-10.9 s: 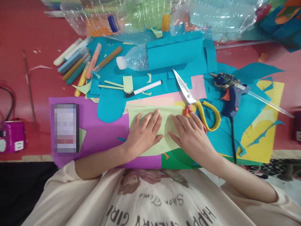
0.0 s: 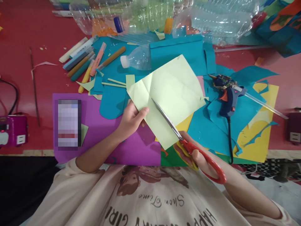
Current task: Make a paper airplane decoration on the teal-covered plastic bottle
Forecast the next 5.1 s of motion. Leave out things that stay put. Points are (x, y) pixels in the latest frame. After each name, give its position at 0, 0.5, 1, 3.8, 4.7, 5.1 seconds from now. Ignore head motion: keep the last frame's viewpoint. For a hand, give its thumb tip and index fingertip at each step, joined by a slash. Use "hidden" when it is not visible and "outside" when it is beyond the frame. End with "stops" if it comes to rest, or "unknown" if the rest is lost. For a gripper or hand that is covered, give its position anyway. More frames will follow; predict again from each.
light green paper sheet: (168, 97) (168, 99) (172, 108) (177, 112) (175, 123) (175, 123)
light green paper strip: hidden hidden hidden (151, 129) (143, 124) (145, 123)
red and yellow scissors: (184, 142) (183, 143) (182, 144) (177, 143) (179, 120) (180, 112)
left hand: (151, 108)/(144, 106) (150, 107)/(146, 106) (152, 112)/(149, 103) (151, 108)/(142, 118) (143, 101)/(141, 105) (153, 103)/(147, 104)

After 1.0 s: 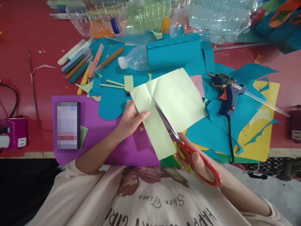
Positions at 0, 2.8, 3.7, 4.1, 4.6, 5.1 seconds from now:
light green paper sheet: (170, 108) (176, 112) (173, 123) stops
light green paper strip: hidden (150, 130) (142, 125) (144, 124) (154, 116) (157, 112)
red and yellow scissors: (182, 144) (176, 143) (178, 120) (179, 112) (199, 111) (199, 111)
left hand: (151, 113)/(148, 103) (150, 108)/(141, 118) (142, 102)/(139, 105) (151, 104)/(145, 105) (152, 92)/(144, 99) (147, 93)/(142, 102)
right hand: (193, 155)/(166, 145) (183, 155)/(169, 152) unknown

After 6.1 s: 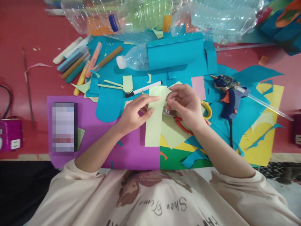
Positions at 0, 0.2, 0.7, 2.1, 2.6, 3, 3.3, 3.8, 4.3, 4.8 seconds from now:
light green paper strip: (155, 116) (154, 112) (154, 104) (145, 107) (142, 113) (141, 107) (141, 109) (139, 112) (137, 113) (138, 114)
teal-covered plastic bottle: (164, 53) (164, 53) (164, 53) (196, 114) (190, 115) (190, 114) (191, 115) (189, 116) (188, 116) (186, 116)
left hand: (154, 110)/(161, 102) (153, 109)/(158, 95) (155, 110)/(156, 94) (142, 111)/(147, 92) (142, 106)/(139, 85) (142, 104)/(146, 98) (145, 118)/(148, 99) (149, 126)/(149, 105) (149, 126)/(146, 108) (150, 127)/(144, 109)
right hand: (166, 101)/(171, 92) (171, 95)/(174, 91) (157, 111)/(160, 96) (196, 124)/(193, 103) (185, 125)/(186, 104) (185, 124)/(185, 99) (187, 125)/(185, 103) (187, 125)/(184, 106) (185, 124)/(184, 105) (185, 124)/(181, 107)

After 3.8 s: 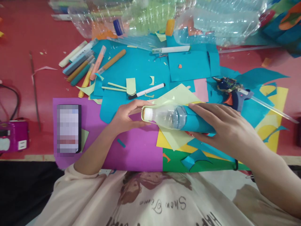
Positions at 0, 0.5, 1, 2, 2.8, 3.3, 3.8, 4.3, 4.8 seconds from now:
light green paper strip: (142, 114) (141, 115) (141, 116) (145, 125) (146, 125) (148, 125) (149, 126) (147, 126) (143, 117)
teal-covered plastic bottle: (193, 119) (192, 119) (189, 119) (185, 119) (194, 120) stops
left hand: (152, 128)/(153, 107) (152, 128)/(150, 110) (153, 128)/(148, 111) (158, 131)/(160, 111) (157, 129)/(159, 113) (161, 131)/(165, 111) (164, 132)/(167, 111) (164, 130)/(166, 108) (150, 124)/(150, 112)
right hand: (191, 127)/(188, 108) (189, 126)/(187, 108) (189, 126)/(185, 109) (168, 129)/(170, 106) (182, 131)/(181, 107) (168, 126)/(167, 104) (164, 130)/(166, 104) (164, 127)/(165, 109) (165, 125)/(167, 108)

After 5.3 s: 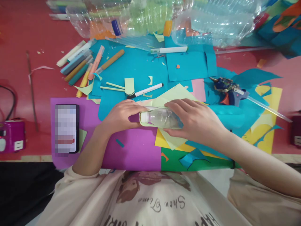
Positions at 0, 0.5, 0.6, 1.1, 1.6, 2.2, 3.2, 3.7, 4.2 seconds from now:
light green paper strip: (141, 118) (140, 118) (141, 113) (145, 110) (146, 110) (147, 106) (146, 109) (149, 118) (148, 123)
teal-covered plastic bottle: (193, 118) (193, 117) (193, 116) (195, 121) (195, 121) (197, 117) (196, 120) (199, 127) (200, 130)
left hand: (147, 121)/(150, 112) (147, 121)/(150, 110) (148, 120)/(148, 105) (149, 117)/(144, 114) (144, 113)/(142, 117) (151, 115)/(144, 113) (144, 113)/(142, 117) (149, 117)/(146, 113) (150, 117)/(149, 119)
right hand: (164, 125)/(166, 109) (164, 124)/(167, 108) (164, 121)/(169, 106) (166, 122)/(173, 109) (164, 123)/(173, 110) (168, 121)/(175, 106) (167, 122)/(173, 108) (172, 130)/(176, 113) (171, 133)/(175, 116)

